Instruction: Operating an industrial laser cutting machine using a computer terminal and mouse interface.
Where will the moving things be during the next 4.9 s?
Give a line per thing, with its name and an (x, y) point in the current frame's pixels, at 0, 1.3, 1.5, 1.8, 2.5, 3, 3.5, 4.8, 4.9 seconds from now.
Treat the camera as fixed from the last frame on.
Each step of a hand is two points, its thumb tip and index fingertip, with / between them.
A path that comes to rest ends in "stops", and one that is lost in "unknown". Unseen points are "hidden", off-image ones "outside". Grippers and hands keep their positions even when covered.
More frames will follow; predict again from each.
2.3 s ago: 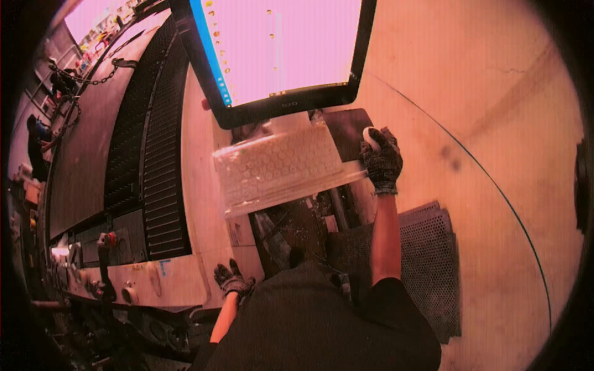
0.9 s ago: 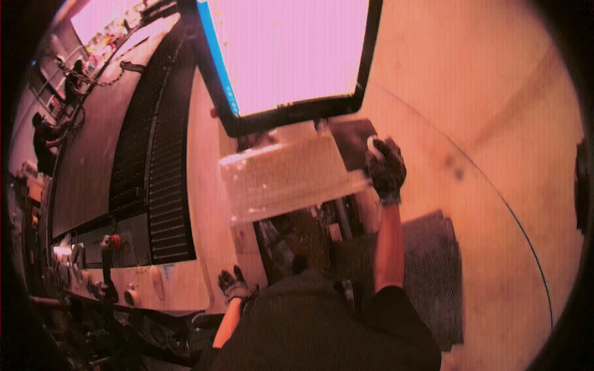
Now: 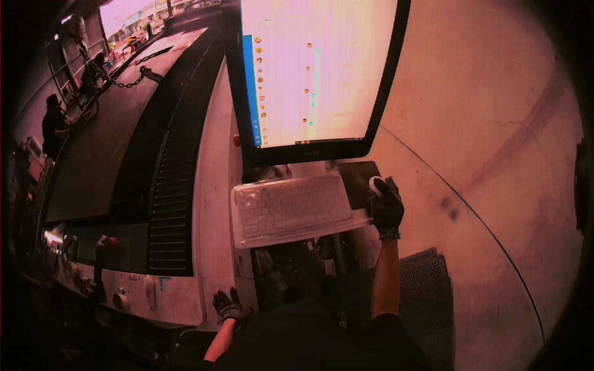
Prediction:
right hand: (373, 196)/(377, 181) (372, 195)/(378, 185) (372, 195)/(377, 185) (372, 195)/(377, 185) (371, 194)/(378, 182) (370, 195)/(379, 182) (369, 194)/(377, 181) (322, 197)/(333, 174) (321, 198)/(332, 177)

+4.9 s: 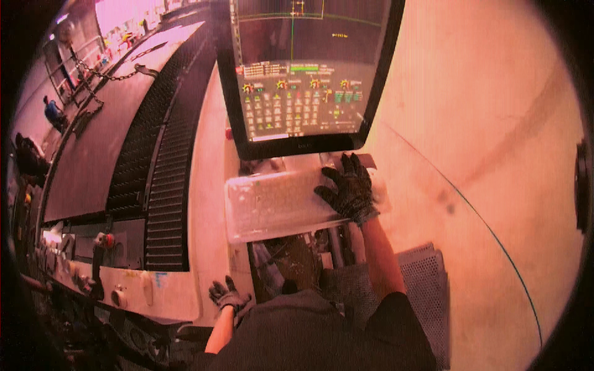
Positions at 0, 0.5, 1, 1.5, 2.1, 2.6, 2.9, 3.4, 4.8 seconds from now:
right hand: (316, 191)/(326, 169) (364, 183)/(373, 166) (346, 188)/(350, 171) (331, 185)/(341, 167) (349, 180)/(351, 167) (343, 173)/(338, 163) (341, 174)/(335, 164) (342, 173)/(337, 164) (335, 177)/(339, 168)

